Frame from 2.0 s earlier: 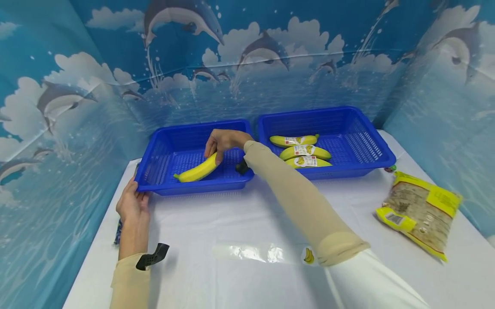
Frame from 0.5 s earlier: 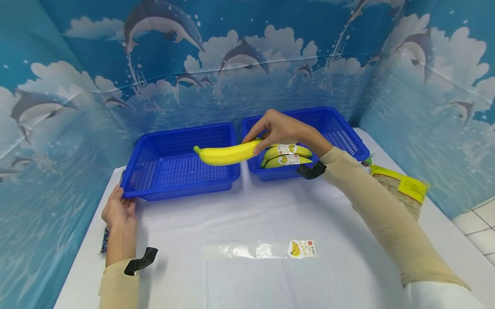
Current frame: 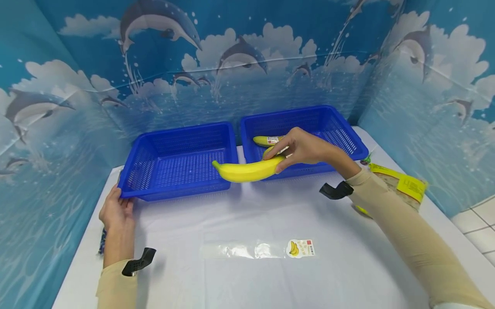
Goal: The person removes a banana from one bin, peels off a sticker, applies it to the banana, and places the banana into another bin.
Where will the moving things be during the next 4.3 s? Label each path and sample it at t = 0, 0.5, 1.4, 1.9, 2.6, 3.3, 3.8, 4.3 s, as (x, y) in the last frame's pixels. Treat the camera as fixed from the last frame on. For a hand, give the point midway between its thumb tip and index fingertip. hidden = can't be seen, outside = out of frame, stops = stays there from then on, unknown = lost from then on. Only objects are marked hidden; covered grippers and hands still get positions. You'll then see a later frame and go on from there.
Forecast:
yellow banana: (249, 172) (260, 194) (254, 215) stops
left hand: (126, 186) (125, 186) (125, 186) (125, 186) (136, 173) (280, 241) (289, 246) (283, 250)
right hand: (278, 165) (289, 187) (281, 208) stops

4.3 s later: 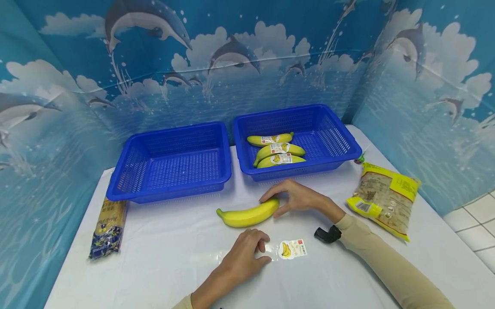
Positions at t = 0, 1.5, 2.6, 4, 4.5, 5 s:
banana label sticker: (292, 249) (291, 252) (278, 242) (269, 227) (265, 227) (265, 228)
glossy white sticker backing strip: (258, 252) (256, 252) (250, 245) (236, 242) stops
left hand: (277, 251) (273, 251) (272, 244) (265, 225) stops
right hand: (275, 210) (275, 210) (274, 204) (270, 223) stops

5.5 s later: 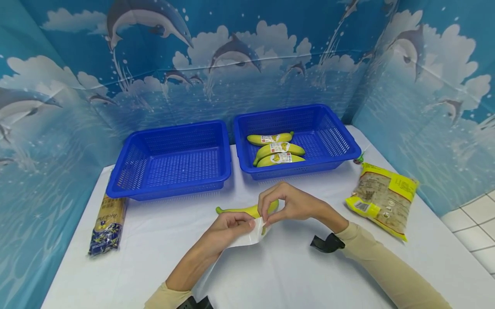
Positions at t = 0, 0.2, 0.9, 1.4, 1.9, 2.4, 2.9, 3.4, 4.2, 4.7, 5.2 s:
banana label sticker: (265, 227) (269, 228) (280, 231) (282, 225) (274, 221) (270, 217) (266, 214) (262, 217) (255, 214) stops
glossy white sticker backing strip: (233, 244) (234, 245) (242, 250) (254, 256) (258, 255) (250, 244) (243, 243) stops
left hand: (265, 225) (264, 226) (268, 233) (275, 245) (277, 245) (271, 238) (262, 223) (257, 220) (249, 218) (246, 220) (243, 220)
right hand: (272, 224) (274, 224) (282, 226) (282, 218) (276, 213) (271, 209) (268, 207) (265, 209) (268, 204) (264, 204) (262, 205)

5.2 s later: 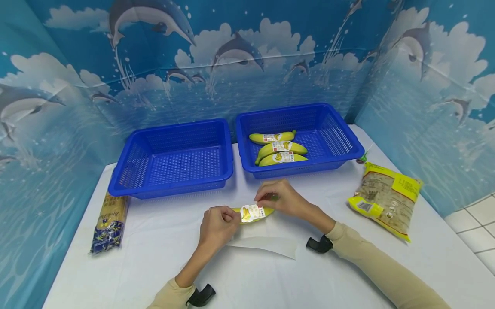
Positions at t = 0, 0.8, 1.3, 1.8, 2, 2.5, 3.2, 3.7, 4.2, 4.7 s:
yellow banana: (249, 215) (250, 216) (250, 216) (250, 215) (251, 216) (260, 215) (296, 208) (313, 181) (311, 137) (308, 122)
banana label sticker: (253, 213) (253, 216) (252, 215) (251, 214) (252, 215) (260, 215) (294, 208) (310, 180) (307, 132) (305, 116)
left hand: (245, 219) (251, 216) (250, 217) (246, 217) (247, 216) (255, 214) (265, 192) (254, 174) (253, 166) (253, 166)
right hand: (264, 205) (264, 214) (264, 214) (264, 213) (264, 208) (264, 210) (298, 203) (316, 173) (315, 124) (315, 110)

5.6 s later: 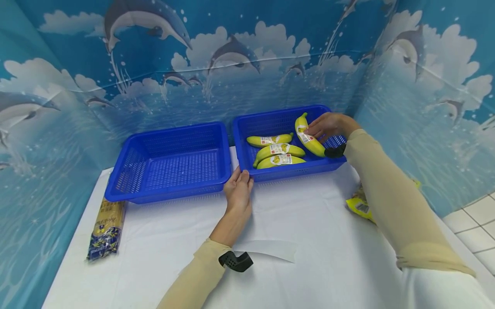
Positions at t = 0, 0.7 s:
banana label sticker: (306, 134) (309, 146)
right hand: (314, 131) (318, 144)

